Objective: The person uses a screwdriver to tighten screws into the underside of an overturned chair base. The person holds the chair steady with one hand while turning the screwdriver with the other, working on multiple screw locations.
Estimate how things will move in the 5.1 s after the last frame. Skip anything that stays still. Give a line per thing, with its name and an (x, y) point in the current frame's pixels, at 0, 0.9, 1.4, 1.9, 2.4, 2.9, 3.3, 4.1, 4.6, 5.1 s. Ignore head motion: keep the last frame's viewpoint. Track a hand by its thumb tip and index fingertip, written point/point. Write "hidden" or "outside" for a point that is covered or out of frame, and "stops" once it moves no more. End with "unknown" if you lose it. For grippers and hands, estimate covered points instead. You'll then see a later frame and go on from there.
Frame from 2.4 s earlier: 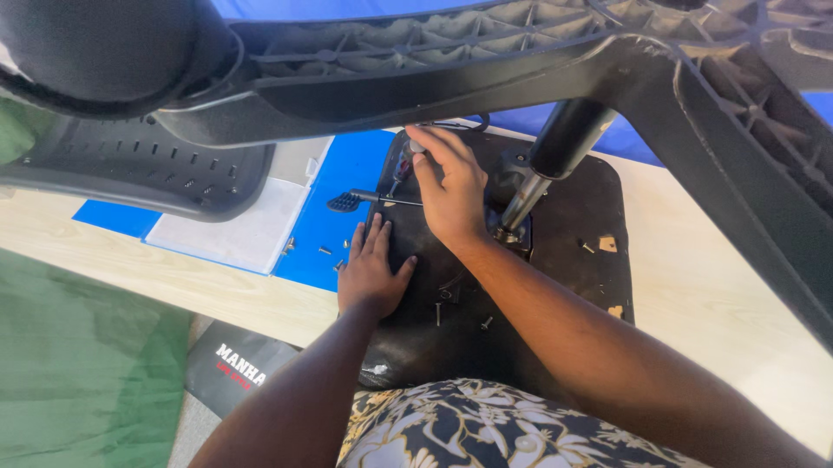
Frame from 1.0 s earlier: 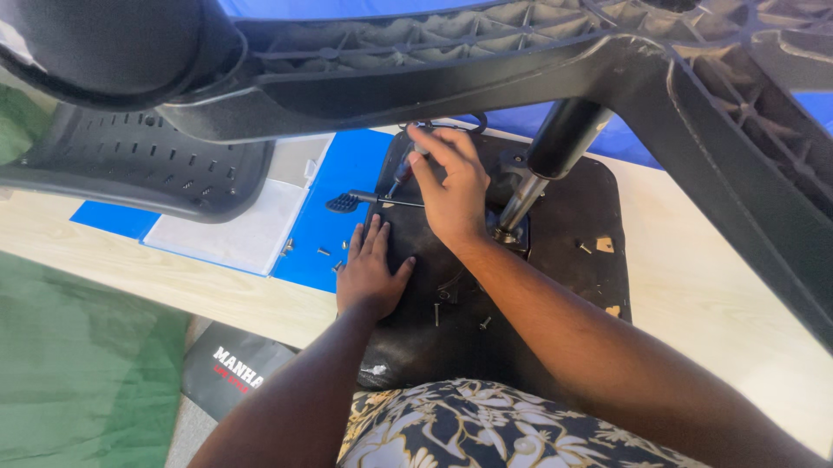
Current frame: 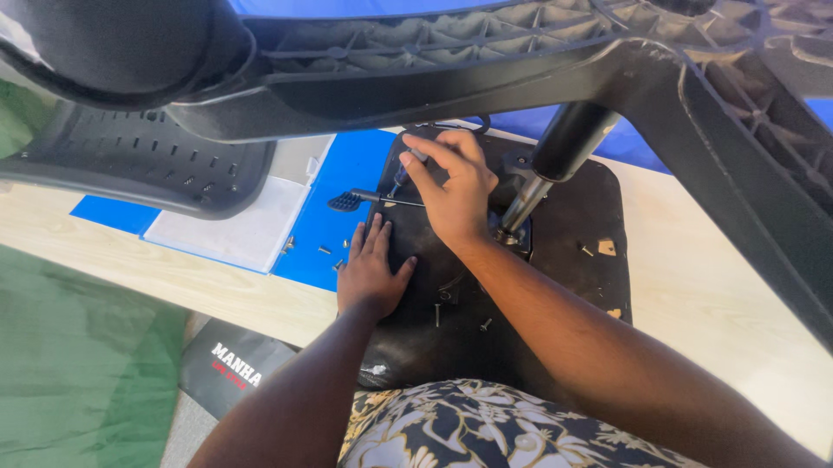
right hand: (405, 160)/(412, 138) (418, 152)/(417, 126) (419, 154)/(420, 122) (416, 152)/(420, 126) (406, 155)/(410, 127) (403, 156)/(408, 135) (415, 150)/(413, 126) (409, 154)/(417, 127) (408, 157)/(409, 135) (405, 158)/(408, 135)

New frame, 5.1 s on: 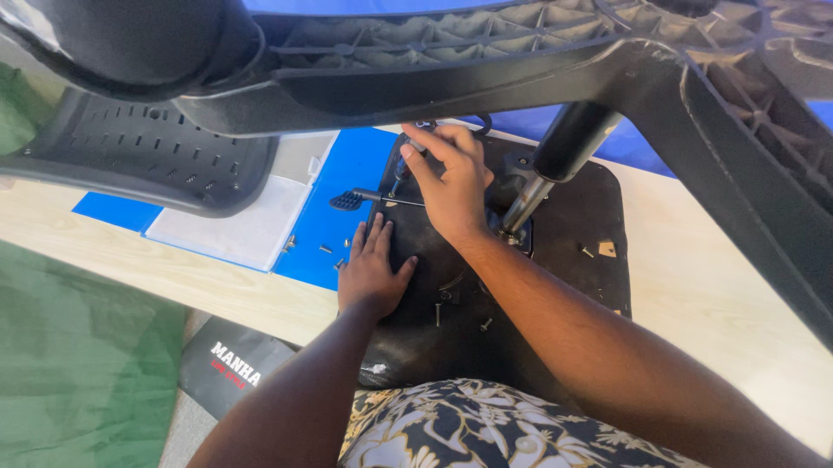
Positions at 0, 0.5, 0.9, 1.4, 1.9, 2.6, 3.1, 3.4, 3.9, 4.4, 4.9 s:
right hand: (407, 157)/(410, 134) (407, 155)/(409, 134) (404, 154)/(404, 130) (404, 157)/(403, 132) (416, 147)/(413, 125) (403, 153)/(405, 132) (405, 153)/(407, 130) (406, 146)/(409, 128) (407, 146)/(412, 133) (403, 144)/(409, 139) (409, 140)/(415, 134)

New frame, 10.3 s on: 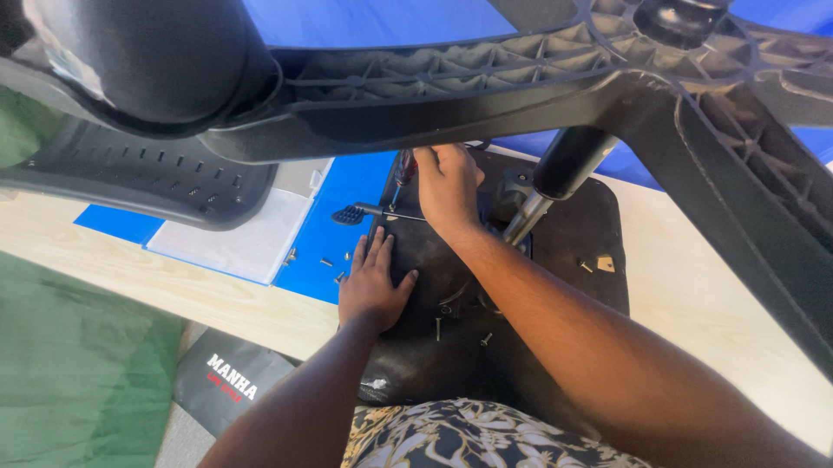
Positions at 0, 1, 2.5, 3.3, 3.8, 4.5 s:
right hand: (415, 144)/(414, 152) (418, 139)/(414, 137) (408, 141)/(412, 135) (399, 151)/(408, 146) (399, 152)/(407, 150) (406, 143)/(415, 139)

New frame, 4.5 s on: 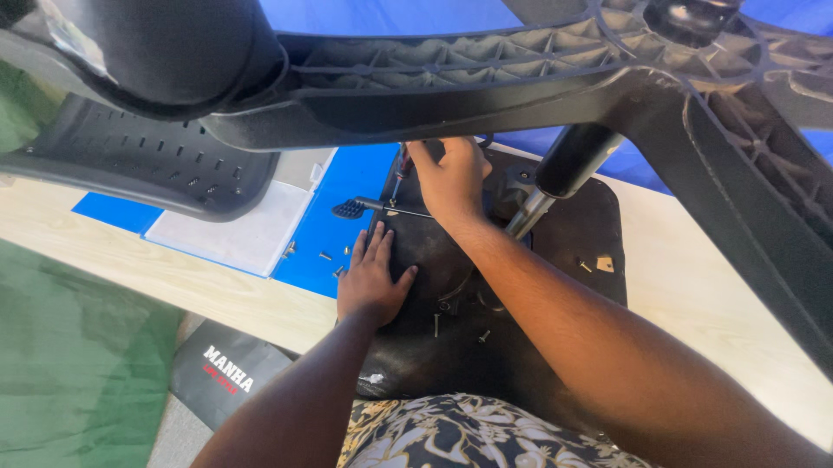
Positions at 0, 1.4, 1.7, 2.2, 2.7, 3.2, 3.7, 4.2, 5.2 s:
screwdriver with dark red and black handle: (404, 164) (398, 170) (401, 164) (402, 165) (426, 161) (457, 161) (462, 199) (474, 216) (514, 246)
long silver screw: (392, 203) (394, 203) (396, 203) (396, 201) (402, 204) (415, 205) (416, 243) (410, 247) (397, 254)
left hand: (414, 272)/(387, 231) (414, 271)/(388, 231) (414, 271)/(388, 231) (416, 271)/(388, 231) (416, 271)/(388, 231) (416, 270)/(388, 230) (419, 266)/(392, 229) (408, 263)/(402, 259) (444, 297)/(435, 267)
right hand: (408, 137)/(417, 134) (392, 148)/(401, 143) (402, 140)/(405, 144) (402, 138)/(404, 136) (439, 132)/(438, 130) (481, 127)/(477, 120) (482, 171)/(479, 149) (498, 190)/(497, 167) (508, 252)/(519, 222)

